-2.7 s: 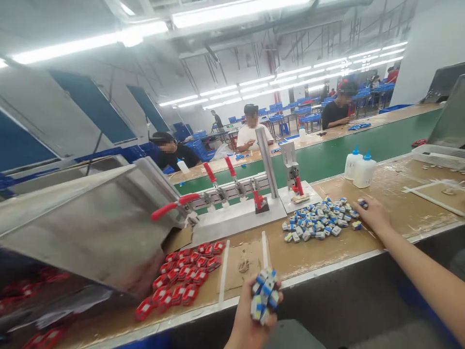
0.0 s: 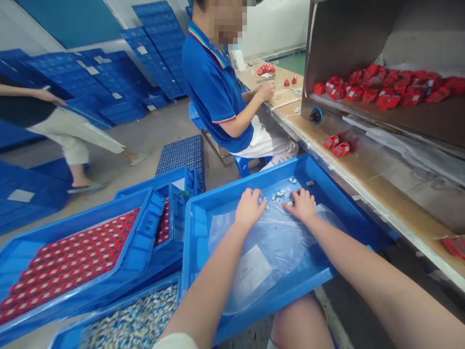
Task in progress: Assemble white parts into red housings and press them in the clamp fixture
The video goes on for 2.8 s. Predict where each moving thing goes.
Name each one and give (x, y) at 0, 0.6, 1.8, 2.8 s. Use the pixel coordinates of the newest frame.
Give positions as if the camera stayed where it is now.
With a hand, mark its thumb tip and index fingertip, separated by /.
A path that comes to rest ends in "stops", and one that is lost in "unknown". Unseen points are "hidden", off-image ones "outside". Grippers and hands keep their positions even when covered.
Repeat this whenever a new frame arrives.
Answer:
small bunch of white and blue parts: (291, 201) (302, 199) (310, 191) (304, 183)
few white and blue parts: (262, 202) (250, 207) (251, 209) (283, 193)
left hand: (261, 203)/(261, 200) (257, 209)/(257, 209) (255, 216)/(256, 211) (288, 195)/(284, 191)
right hand: (284, 204)/(292, 197) (297, 201)/(303, 196) (313, 177)/(312, 179) (299, 181)/(301, 179)

